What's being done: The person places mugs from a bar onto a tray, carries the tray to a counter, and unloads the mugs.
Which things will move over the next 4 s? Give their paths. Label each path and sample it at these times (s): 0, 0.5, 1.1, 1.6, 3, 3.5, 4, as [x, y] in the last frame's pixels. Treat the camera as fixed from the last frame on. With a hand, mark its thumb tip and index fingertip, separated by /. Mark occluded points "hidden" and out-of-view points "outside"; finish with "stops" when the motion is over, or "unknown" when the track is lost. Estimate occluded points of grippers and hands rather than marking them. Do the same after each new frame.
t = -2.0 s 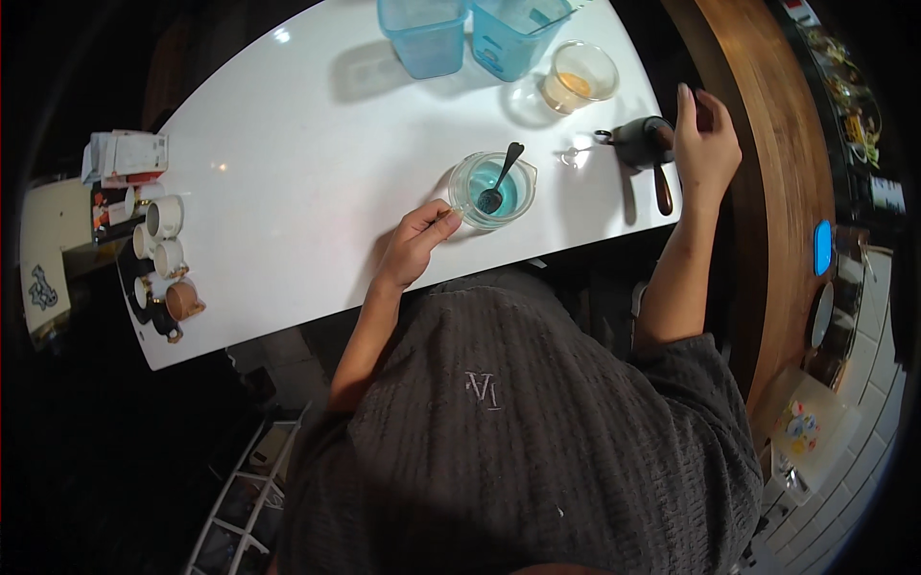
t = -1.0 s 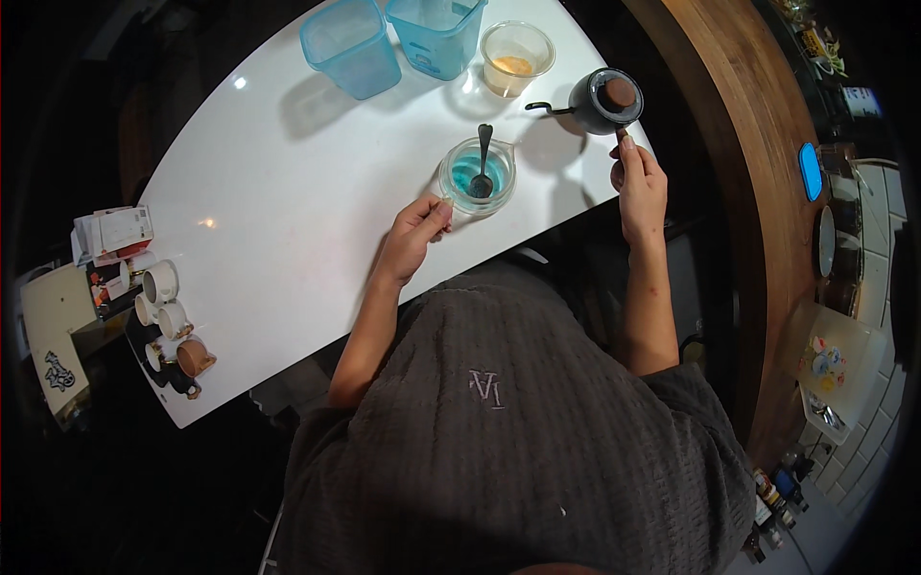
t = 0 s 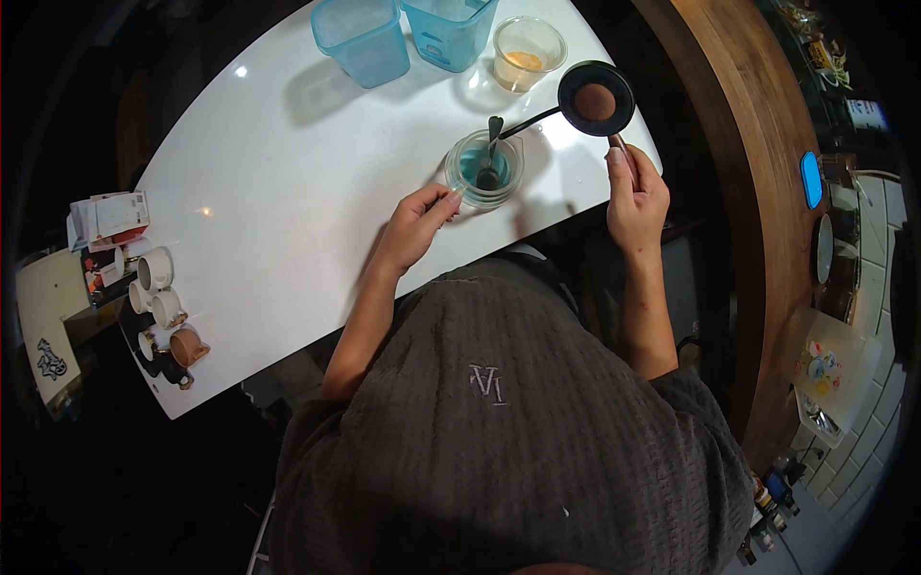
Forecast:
black gooseneck kettle: [594, 99] [600, 106] [590, 118] [600, 116] [613, 121] [612, 106] [613, 95]
right hand: [613, 151]/[612, 147] [618, 156]/[615, 153] [609, 169]/[608, 161] [618, 168]/[618, 160] [632, 175]/[631, 168] [629, 159]/[627, 154] [633, 149]/[627, 144]

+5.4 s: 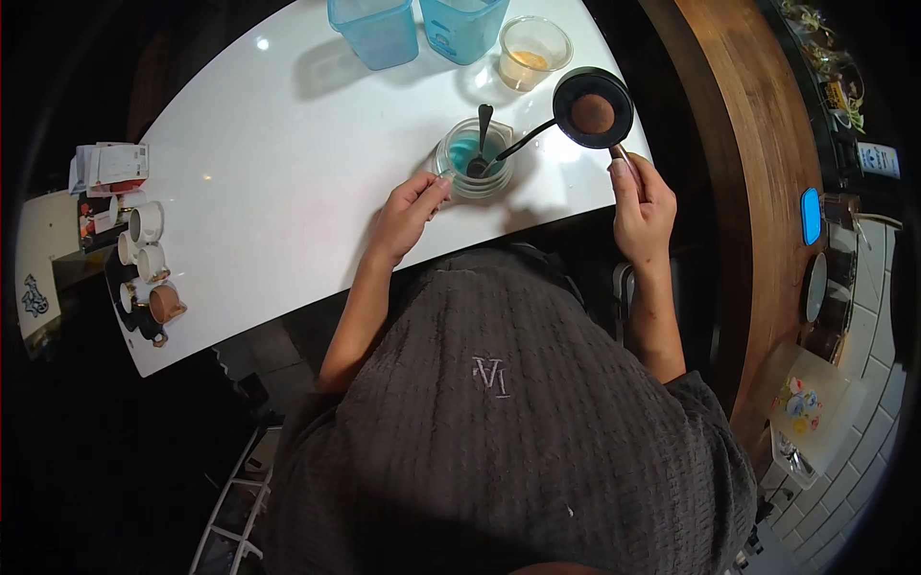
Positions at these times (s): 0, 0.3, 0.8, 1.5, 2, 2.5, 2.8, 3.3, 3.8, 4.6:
black gooseneck kettle: [591, 108] [593, 85] [581, 81] [612, 126] [603, 117] stops
metal spoon: [481, 141] [481, 141] [481, 141] [481, 141] [481, 141] [481, 141] [485, 162] [493, 170] [481, 173] [493, 165]
left hand: [445, 183]/[449, 197] [446, 179]/[451, 196] [444, 180]/[451, 196] [438, 174]/[441, 207] [429, 173]/[428, 210] [427, 183]/[433, 191] [413, 191]/[420, 186] [408, 195]/[413, 187] [406, 194]/[414, 186] [414, 191]/[420, 187]
right hand: [616, 162]/[614, 154] [617, 137]/[615, 129] [613, 130]/[607, 120] [634, 153]/[617, 153] [622, 144]/[605, 160] [562, 147]/[579, 120] [482, 147]/[484, 126] [490, 148]/[494, 146] [481, 159]/[481, 155] [488, 154]/[481, 148]

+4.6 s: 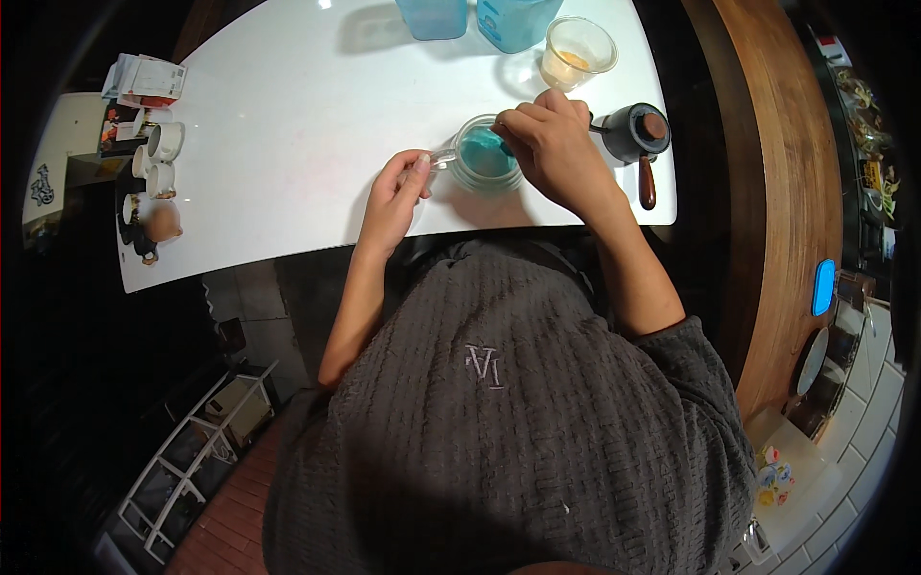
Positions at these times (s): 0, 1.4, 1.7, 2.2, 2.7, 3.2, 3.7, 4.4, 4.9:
metal spoon: [508, 148] [470, 121] [459, 111] [467, 114] [473, 123] [512, 153] [510, 137] [515, 130] [514, 128]
left hand: [426, 161]/[434, 160] [439, 175]/[442, 174] [440, 173]/[443, 172] [440, 172]/[442, 171] [455, 162]/[456, 166] [466, 163]/[462, 162] stops
right hand: [507, 138]/[502, 132] [504, 147]/[507, 141] [497, 145]/[499, 139] [505, 146]/[507, 141] [518, 148]/[518, 142] [537, 164]/[537, 160] [519, 161]/[519, 145] [526, 160]/[531, 142] [529, 157]/[532, 144]

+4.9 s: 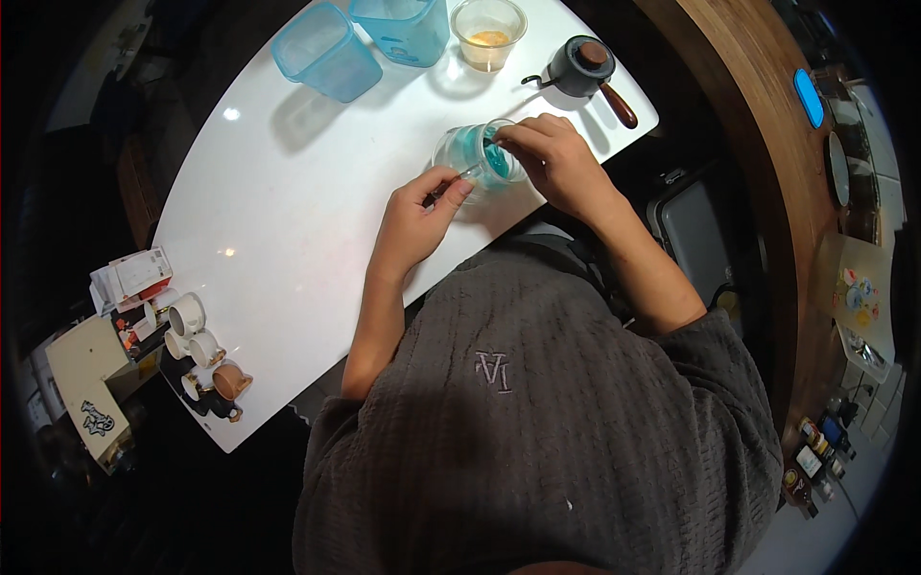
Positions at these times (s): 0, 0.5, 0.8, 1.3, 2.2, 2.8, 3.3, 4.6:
glass pitcher with handle: [479, 158] [481, 159] [478, 162] [475, 160] [474, 160] [471, 158] [467, 160] [406, 208]
metal spoon: [494, 141] [503, 149] [508, 160] [489, 145] [505, 161] [535, 163] [568, 136] [548, 119]
left hand: [468, 185]/[464, 187] [465, 187]/[464, 187] [465, 187]/[462, 188] [455, 189]/[454, 189] [451, 184]/[450, 189] [439, 181]/[443, 193] [434, 182]/[441, 198] [378, 239]/[375, 262]
right hand: [513, 148]/[508, 135] [518, 145]/[518, 139] [517, 149]/[517, 143] [504, 149]/[504, 141] [524, 152]/[522, 151] [554, 191]/[551, 180] [621, 161]/[606, 148] [571, 144]/[577, 143]

